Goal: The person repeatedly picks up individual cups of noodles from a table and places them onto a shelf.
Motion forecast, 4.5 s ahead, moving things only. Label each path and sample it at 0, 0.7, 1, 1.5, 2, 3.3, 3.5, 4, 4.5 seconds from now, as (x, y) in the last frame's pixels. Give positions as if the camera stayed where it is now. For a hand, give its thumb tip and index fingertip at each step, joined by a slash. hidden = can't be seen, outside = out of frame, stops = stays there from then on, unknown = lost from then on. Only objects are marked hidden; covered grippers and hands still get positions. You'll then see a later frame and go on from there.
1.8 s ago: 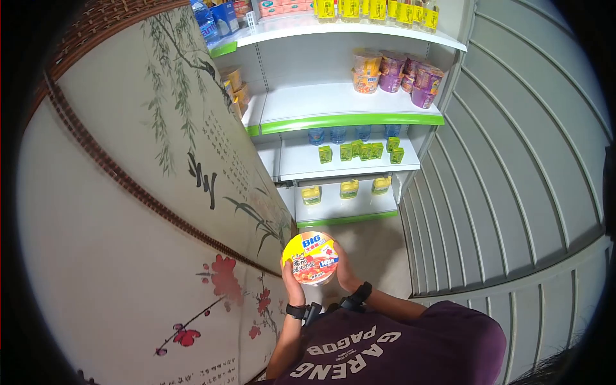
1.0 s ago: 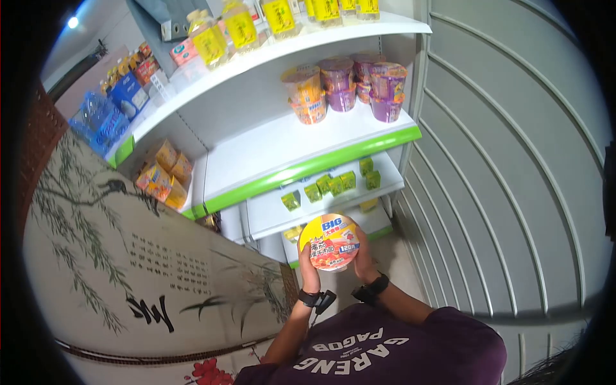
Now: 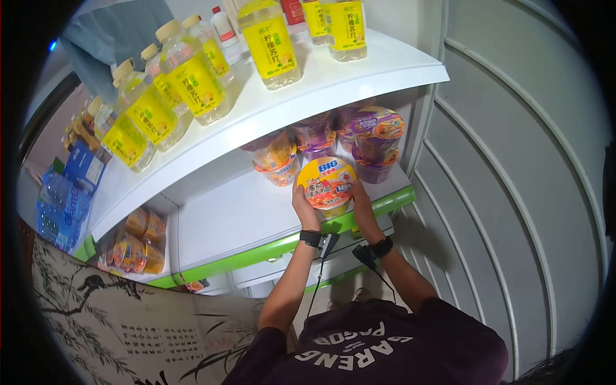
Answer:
yellow and orange BIG noodle cup: (326, 186) (331, 172) (331, 172) (330, 172) (330, 172) (329, 266) stops
left hand: (298, 186)/(300, 174) (307, 173)/(312, 163) (306, 172)/(311, 164) (305, 173)/(310, 166) (303, 176)/(299, 169) unknown
right hand: (355, 181)/(348, 175) (345, 182)/(357, 165) (345, 181)/(354, 165) (343, 181)/(357, 163) (346, 189)/(356, 172) outside outside outside unknown

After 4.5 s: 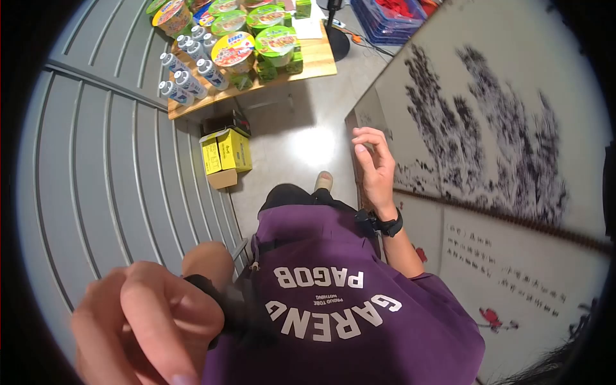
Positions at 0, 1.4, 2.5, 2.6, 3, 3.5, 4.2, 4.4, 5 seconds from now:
yellow and orange BIG noodle cup: (234, 52) (230, 49) (295, 68) (316, 78) (376, 139) (370, 265) (315, 380) outside outside
right hand: (358, 147)/(355, 141) (238, 45)/(249, 34) (332, 68)/(323, 60) (352, 82)/(344, 72) (400, 168)/(403, 154) (357, 300)/(373, 292) outside outside outside

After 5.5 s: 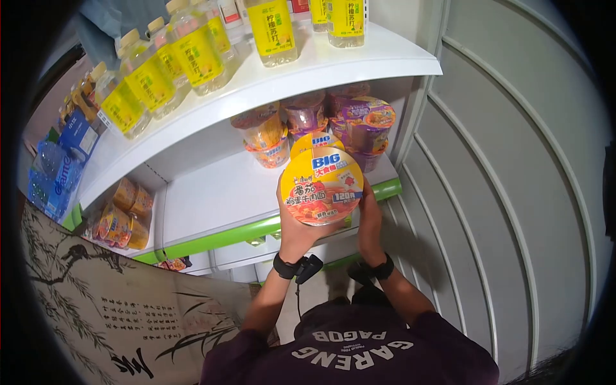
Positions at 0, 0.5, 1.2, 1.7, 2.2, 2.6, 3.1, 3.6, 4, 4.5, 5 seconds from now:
yellow and orange BIG noodle cup: (321, 186) (311, 142) (312, 142) (315, 144) (320, 139) (320, 139) (320, 139) hidden hidden hidden hidden
left hand: (346, 222)/(297, 174) (334, 161)/(297, 130) (332, 155)/(304, 130) (321, 168)/(279, 141) (291, 224)/(251, 207) (277, 268)/(242, 263) (273, 335)/(242, 343) outside outside outside unknown
right hand: (371, 194)/(360, 173) (337, 169)/(347, 143) (333, 163)/(345, 139) (333, 169)/(343, 142) (326, 190)/(327, 174) (293, 229)/(284, 219) (258, 319)/(243, 317) outside outside outside unknown

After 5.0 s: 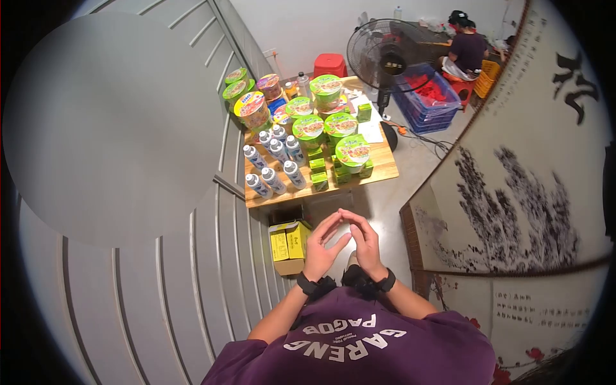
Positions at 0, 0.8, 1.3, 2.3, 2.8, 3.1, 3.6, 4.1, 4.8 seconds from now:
green noodle cup: (326, 89) (326, 89) (327, 89) (331, 93) (372, 109) (409, 152) (453, 270) (444, 353) outside
left hand: (348, 238)/(339, 214) (336, 117)/(329, 108) (316, 89)/(307, 90) (309, 84)/(313, 83) (349, 90)/(357, 90) (394, 125)/(404, 125) (458, 246)/(465, 248) (465, 343)/(460, 351) outside
right hand: (353, 226)/(344, 214) (339, 109)/(333, 102) (344, 83)/(343, 81) (345, 73)/(332, 79) (391, 97)/(381, 97) (434, 153)/(423, 145) (471, 297)/(473, 279) (436, 381)/(447, 370) outside

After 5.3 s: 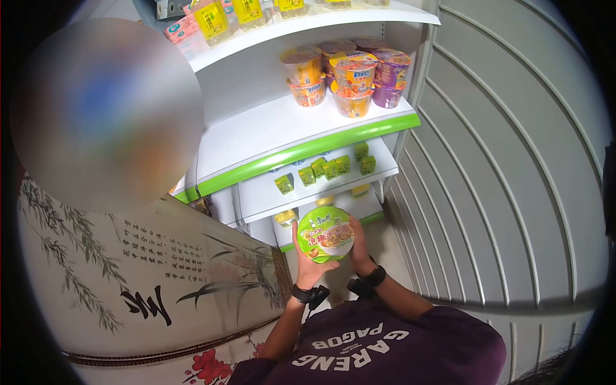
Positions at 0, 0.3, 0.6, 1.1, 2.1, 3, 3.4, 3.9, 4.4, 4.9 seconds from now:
green noodle cup: (325, 235) (327, 172) (319, 127) (315, 106) stops
left hand: (342, 263)/(299, 222) (351, 192)/(309, 162) (342, 142)/(304, 118) (330, 118)/(306, 100) (329, 115)/(302, 95) (290, 197)/(279, 191) (287, 248)/(278, 245) (318, 380)/(310, 380) outside outside
right hand: (353, 217)/(337, 213) (354, 154)/(337, 155) (352, 124)/(343, 117) (332, 117)/(339, 104) (325, 118)/(334, 103) (297, 176)/(287, 156) (289, 235)/(271, 225) (309, 383)/(292, 384) outside outside

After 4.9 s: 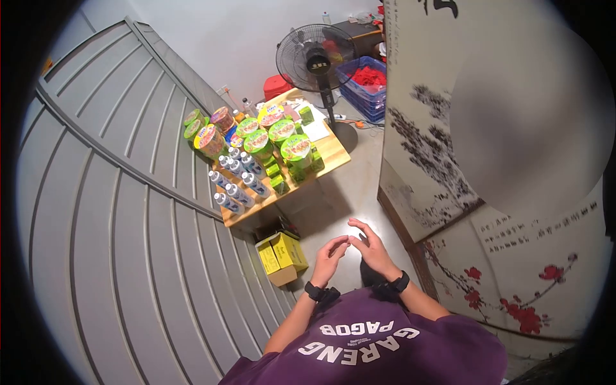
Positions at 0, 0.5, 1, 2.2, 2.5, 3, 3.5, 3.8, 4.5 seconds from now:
green noodle cup: (296, 151) (296, 151) (296, 151) (311, 139) (345, 140) (419, 234) (429, 343) (420, 378) outside
left hand: (346, 246)/(347, 237) (319, 185)/(318, 180) (278, 161)/(281, 161) (308, 136)/(304, 132) (341, 136)/(340, 129) (417, 235)/(428, 213) (404, 346)/(458, 325) (395, 372)/(447, 372) outside
right hand: (352, 239)/(350, 223) (329, 160)/(327, 151) (305, 130)/(303, 128) (321, 124)/(319, 123) (353, 130)/(357, 127) (435, 238)/(440, 235) (437, 358)/(444, 355) outside outside

